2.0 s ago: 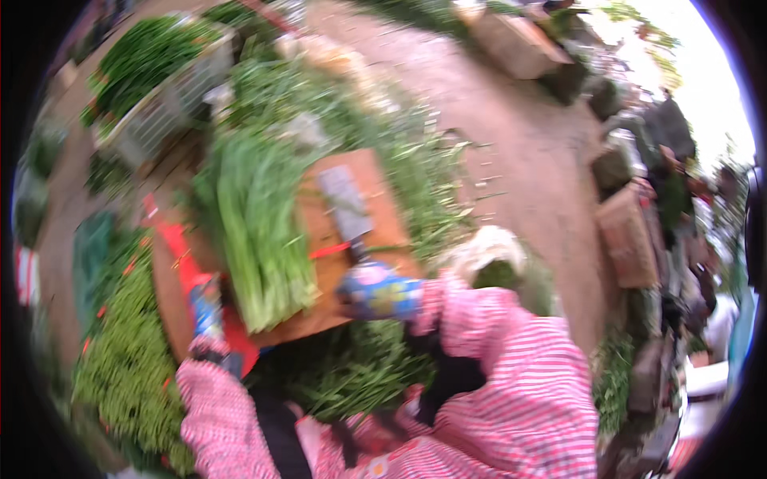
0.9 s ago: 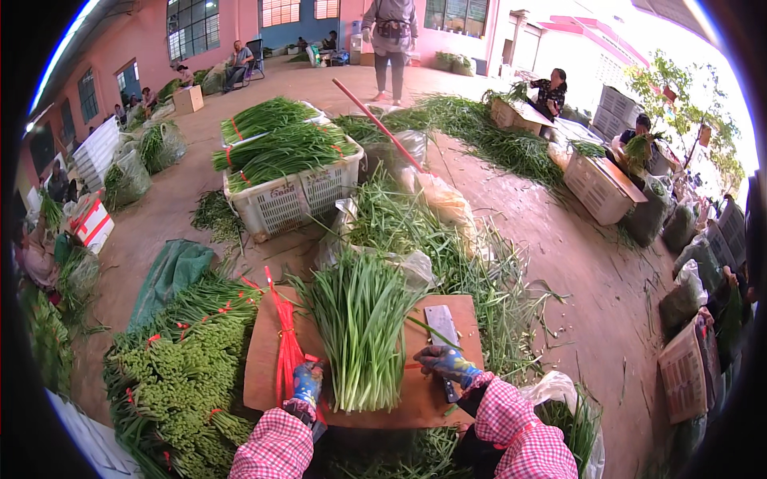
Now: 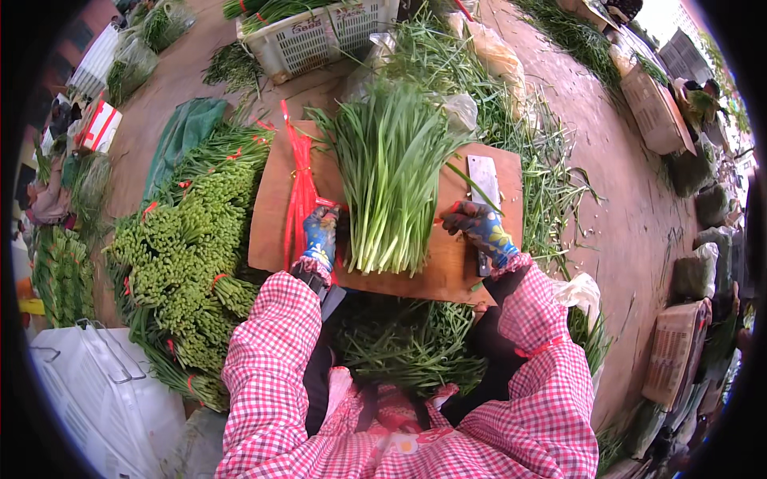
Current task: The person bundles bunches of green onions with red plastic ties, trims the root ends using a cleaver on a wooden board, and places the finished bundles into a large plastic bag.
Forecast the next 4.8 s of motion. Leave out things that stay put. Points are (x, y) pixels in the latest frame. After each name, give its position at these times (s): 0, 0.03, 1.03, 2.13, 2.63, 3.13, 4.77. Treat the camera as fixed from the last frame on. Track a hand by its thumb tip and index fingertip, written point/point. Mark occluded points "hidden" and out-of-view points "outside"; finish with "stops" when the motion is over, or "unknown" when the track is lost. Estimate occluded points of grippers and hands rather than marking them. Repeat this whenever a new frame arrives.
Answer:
bunch of green onions: (391, 180) (391, 180) (378, 156) (460, 216) (452, 215) (460, 211) (448, 237)
red plastic tie: (439, 218) (434, 216) (329, 208) (351, 217) (367, 226) (379, 230) hidden
left hand: (331, 206)/(331, 201) (327, 204)/(327, 200) (314, 190)/(311, 192) (356, 206)/(355, 209) (358, 207)/(357, 210) (365, 214)/(363, 211) (424, 219)/(419, 217)
right hand: (453, 211)/(446, 208) (448, 209)/(441, 207) (334, 222)/(338, 218) (370, 238)/(365, 229) (370, 211)/(376, 207) (373, 211)/(380, 211) (372, 219)/(373, 211)

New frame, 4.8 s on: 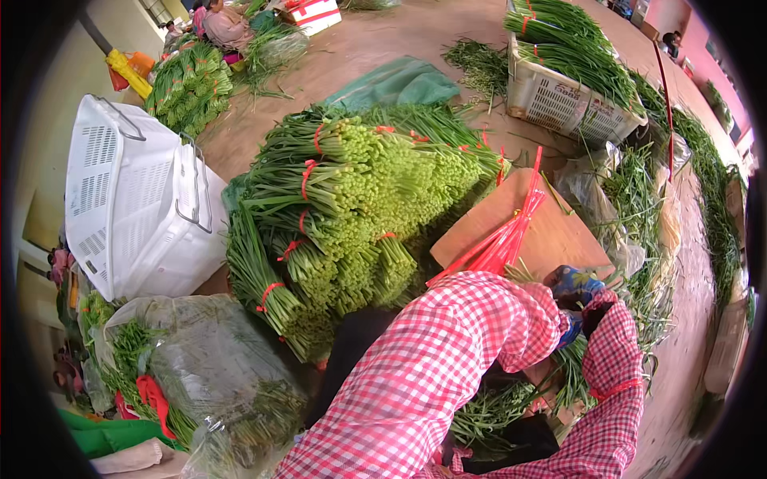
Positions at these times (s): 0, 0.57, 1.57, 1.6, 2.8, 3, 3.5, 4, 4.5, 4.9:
bunch of green onions: (573, 347) (609, 336) (574, 328) (575, 328) (569, 335) (587, 331) (588, 334) (594, 336) (594, 342) (576, 333)
red plastic tie: hidden hidden (518, 305) (519, 305) (544, 317) (540, 316) (536, 315) (530, 317) (544, 318) (532, 313)
left hand: (566, 322)/(564, 317) (557, 310)/(556, 309) (517, 288)/(520, 285) (520, 289)/(521, 286) (525, 375)/(535, 367) (533, 295)/(555, 287) (527, 291)/(531, 287) (521, 315)/(522, 310) (530, 362)/(543, 354) (537, 283)/(549, 277)
right hand: (547, 298)/(547, 291) (584, 258)/(575, 254) (523, 309)/(520, 309) (523, 309)/(521, 308) (580, 302)/(579, 293) (551, 331)/(558, 313) (545, 332)/(548, 309) (548, 309)/(552, 303) (571, 288)/(563, 282) (533, 355)/(530, 348)

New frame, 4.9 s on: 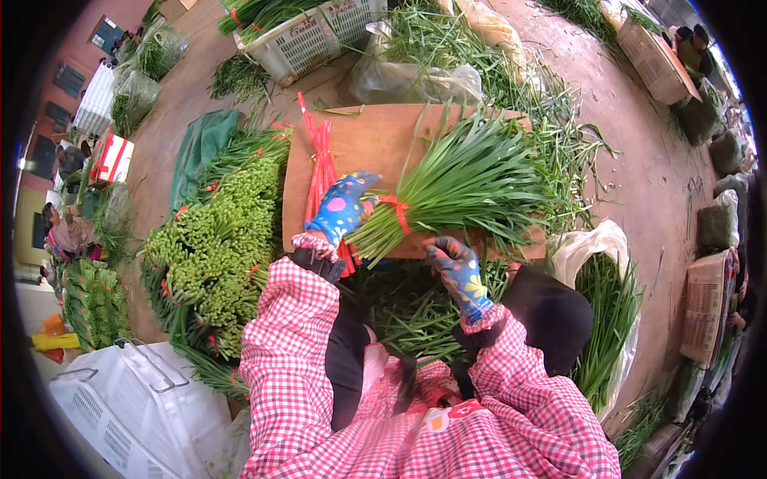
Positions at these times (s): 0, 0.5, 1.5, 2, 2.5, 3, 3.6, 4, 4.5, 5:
bunch of green onions: (455, 189) (481, 178) (470, 110) (427, 76) (315, 143) (326, 194) (313, 166) (326, 187) (318, 194) (314, 190)
cleaver with black handle: hidden hidden (558, 193) (558, 193) (558, 193) (512, 167) (505, 162) (507, 159) (437, 211) (429, 197)
red plastic tie: (399, 213) (405, 212) (403, 243) hidden hidden hidden hidden hidden hidden hidden
left hand: (373, 191)/(378, 176) (389, 213)/(390, 207) (443, 183)/(421, 136) (416, 167)/(412, 143) (350, 196)/(368, 185) (397, 235)/(406, 180) (400, 206)/(403, 147) (406, 213)/(413, 179) (408, 214)/(410, 181) (407, 208)/(408, 184)
right hand: (430, 243)/(427, 240) (413, 198)/(419, 192) (460, 191)/(459, 173) (451, 165)/(452, 144) (382, 173)/(386, 123) (493, 213)/(509, 193) (491, 208)/(510, 180) (497, 195)/(512, 177) (439, 267)/(438, 247) (420, 245)/(428, 219)

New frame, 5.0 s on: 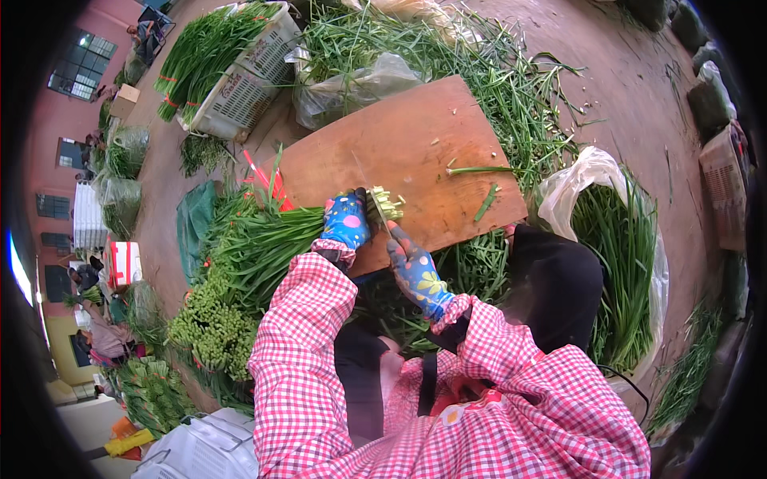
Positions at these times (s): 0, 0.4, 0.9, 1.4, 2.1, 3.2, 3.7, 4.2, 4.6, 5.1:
bunch of green onions: (282, 237) (279, 237) (279, 233) (275, 237) (253, 318) (433, 392) (422, 432) (409, 430) (431, 390) (415, 415)
cleaver with black handle: (376, 206) (376, 200) (374, 196) (380, 206) (445, 189) stops
red plastic tie: hidden hidden hidden hidden hidden (419, 375) (406, 410) (393, 405) (414, 371) (393, 400)
left hand: (373, 218)/(365, 195) (370, 216)/(362, 193) (367, 226)/(359, 192) (369, 228)/(358, 190) (201, 317)/(191, 199) (406, 378)/(384, 330) (414, 403)/(382, 345) (412, 397)/(374, 350) (401, 403)/(385, 350) (377, 435)/(365, 365)
right hand: (391, 251)/(393, 223) (394, 247)/(394, 225) (386, 223)/(388, 208) (399, 239)/(390, 232) (407, 278)/(403, 199) (446, 393)/(431, 335) (377, 429)/(346, 433) (366, 425)/(355, 426) unknown

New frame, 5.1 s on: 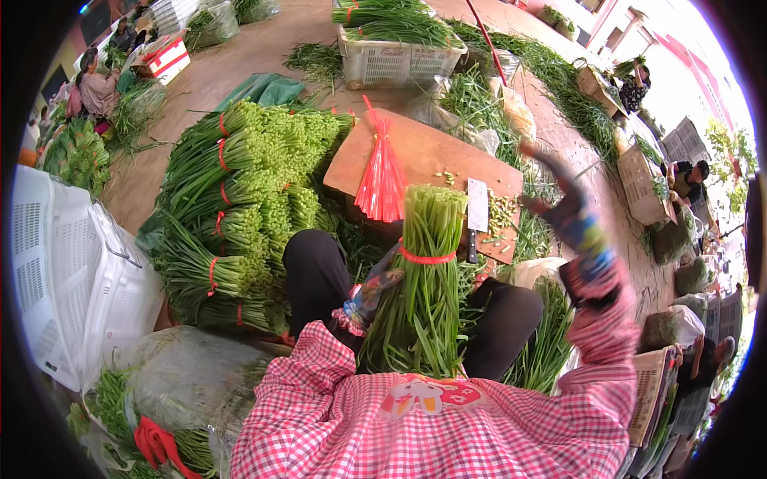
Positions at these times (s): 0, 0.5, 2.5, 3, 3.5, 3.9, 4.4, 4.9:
bunch of green onions: (422, 287) (402, 302) (197, 222) (197, 222) hidden hidden hidden hidden
cleaver with black handle: (477, 216) hidden (471, 207) (473, 203) (466, 198) (496, 203) (510, 212) (504, 202)
red plastic tie: (427, 257) (409, 266) hidden hidden hidden hidden hidden hidden
left hand: (400, 274)/(413, 232) (414, 294)/(402, 242) (262, 234)/(268, 216) (447, 244)/(442, 233) (444, 217)/(446, 216) (404, 148)/(409, 147) (343, 144)/(348, 139) (393, 175)/(389, 168)
right hand: (543, 205)/(532, 143) (409, 238)/(400, 186) (487, 235)/(489, 224) (476, 232)/(481, 222) (465, 228)/(462, 224) (494, 237)/(490, 238) (507, 236)/(516, 227) (410, 206)/(420, 196)

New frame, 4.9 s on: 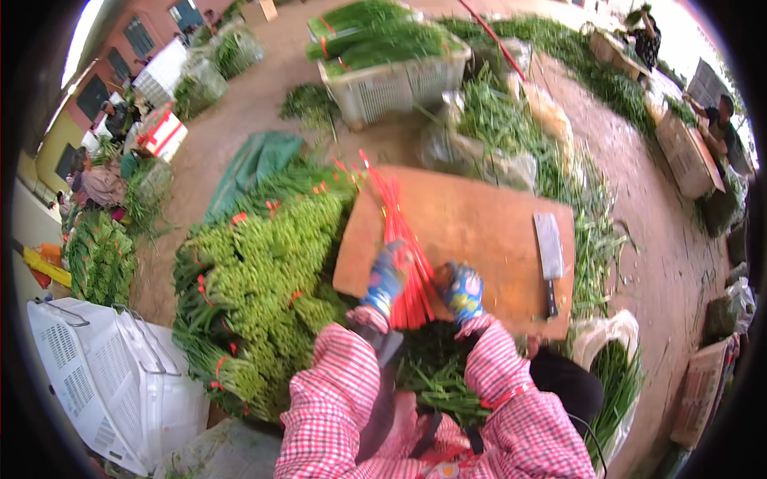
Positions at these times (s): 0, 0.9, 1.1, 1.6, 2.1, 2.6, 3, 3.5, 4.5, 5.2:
bundle of red plastic ties: (401, 245) (393, 236) (389, 235) (387, 239) (394, 267) stops
red plastic tie: hidden (418, 259) (418, 255) (476, 301) (448, 321) (464, 342) (470, 334) (515, 330) (501, 316) (489, 305)
few loose red plastic ties: hidden hidden hidden hidden hidden hidden (446, 381) (375, 289) (360, 306) (360, 306)
left hand: (410, 251)/(404, 241) (407, 268)/(408, 244) (405, 282)/(407, 259) (427, 271)/(422, 250) (439, 293)/(445, 288) (467, 339)/(474, 340) (458, 337)/(461, 343) (368, 210)/(371, 213) (462, 307)/(470, 286) (410, 302)/(422, 320)
right hand: (438, 279)/(447, 264) (422, 275)/(433, 263) (436, 283)/(441, 280) (483, 354)/(486, 354) (495, 385)/(497, 380) (489, 314)/(486, 298) (518, 289)/(514, 285) (595, 312)/(589, 304) (582, 317)/(573, 308) (511, 351)/(506, 324)

